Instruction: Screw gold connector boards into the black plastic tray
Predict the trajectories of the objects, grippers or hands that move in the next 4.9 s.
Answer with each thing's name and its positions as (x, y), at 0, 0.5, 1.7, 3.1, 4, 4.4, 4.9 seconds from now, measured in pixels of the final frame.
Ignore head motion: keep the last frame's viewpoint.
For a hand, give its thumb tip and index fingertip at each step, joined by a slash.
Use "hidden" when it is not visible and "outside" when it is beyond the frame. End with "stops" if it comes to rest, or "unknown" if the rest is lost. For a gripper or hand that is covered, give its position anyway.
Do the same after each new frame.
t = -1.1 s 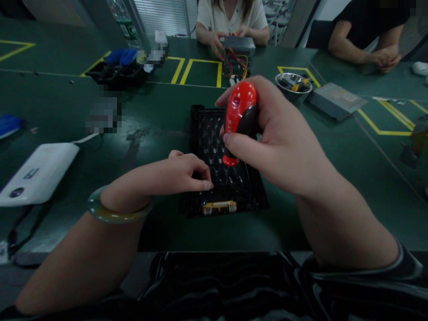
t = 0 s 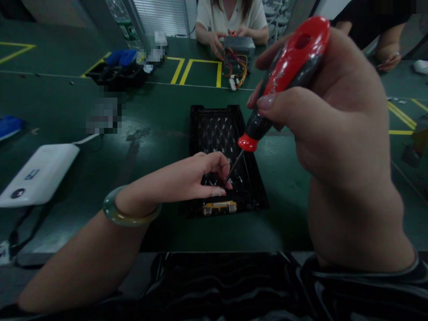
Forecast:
red and black screwdriver: (278, 94) (295, 80) (295, 85) (246, 139) (255, 143) (255, 138) (256, 136)
left hand: (225, 192)/(225, 180) (225, 180)/(227, 176) (234, 196)/(234, 199) (229, 193)/(233, 198) stops
right hand: (262, 110)/(273, 60) (286, 93)/(285, 43) (289, 96)/(294, 36) (240, 175)/(229, 146) (235, 178)/(234, 144) (240, 160)/(237, 118) (234, 170)/(237, 128)

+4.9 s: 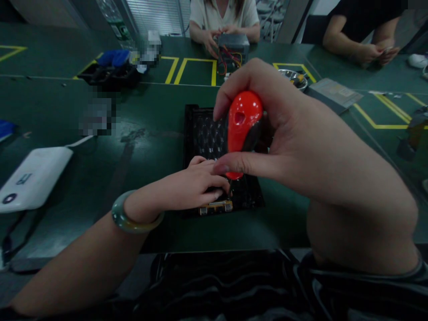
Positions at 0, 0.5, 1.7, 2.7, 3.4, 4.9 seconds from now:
red and black screwdriver: (243, 134) (242, 139) (250, 134) (248, 115) (268, 103) (300, 98)
left hand: (221, 192)/(228, 196) (221, 193)/(228, 196) (221, 193)/(229, 198) (222, 179)/(229, 176) (229, 189)/(232, 177) (233, 201)/(234, 199)
right hand: (223, 169)/(223, 126) (236, 170)/(214, 123) (238, 171)/(229, 127) (242, 133)/(241, 106) (246, 130)/(261, 93) (271, 134)/(285, 112)

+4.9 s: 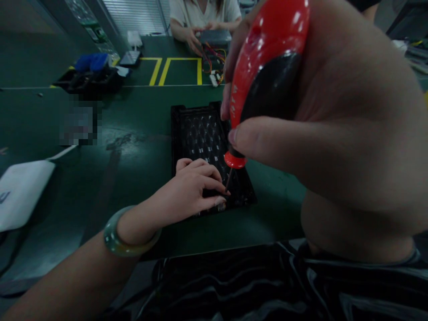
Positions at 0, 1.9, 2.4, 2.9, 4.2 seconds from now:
red and black screwdriver: hidden (239, 135) (245, 143) (242, 135) (249, 137)
right hand: (238, 130)/(247, 105) (222, 177)/(204, 166) unknown

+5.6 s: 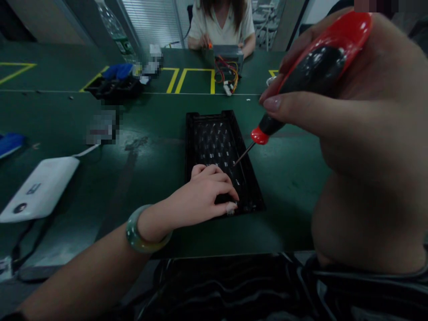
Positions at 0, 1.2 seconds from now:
red and black screwdriver: (301, 87) (220, 154)
left hand: (237, 207)/(237, 203) (195, 142)/(196, 137)
right hand: (276, 110)/(292, 69) (228, 158)/(215, 160)

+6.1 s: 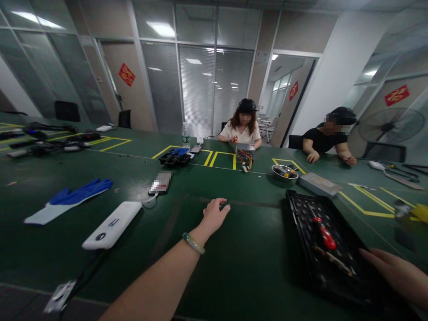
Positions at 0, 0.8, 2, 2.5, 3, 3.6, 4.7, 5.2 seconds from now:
gold connector board: (334, 261) (334, 261) (243, 229) (240, 211) (242, 229) (241, 257) (240, 261) (242, 263)
left hand: (228, 205)/(227, 202) (221, 199)/(223, 201) (241, 231)/(244, 228) (240, 216)/(238, 208) (245, 234)/(247, 220) (231, 203)/(239, 201) (234, 204)/(241, 203) (235, 205)/(240, 203)

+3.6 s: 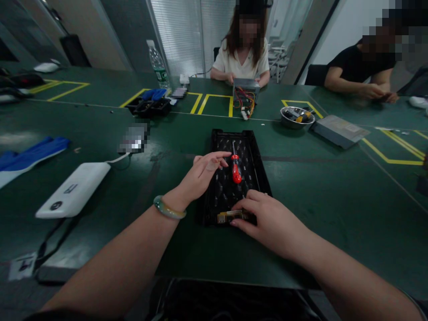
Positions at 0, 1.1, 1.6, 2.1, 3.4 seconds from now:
gold connector board: (233, 216) (231, 219) (233, 221) (233, 222) (237, 234)
left hand: (217, 157)/(231, 155) (222, 159)/(233, 157) (224, 160)/(233, 157) (225, 161)/(234, 158) (215, 161)/(206, 146)
right hand: (235, 221)/(234, 214) (233, 216)/(233, 220) (236, 217)/(239, 221) (236, 221)/(225, 220) (248, 182)/(231, 174)

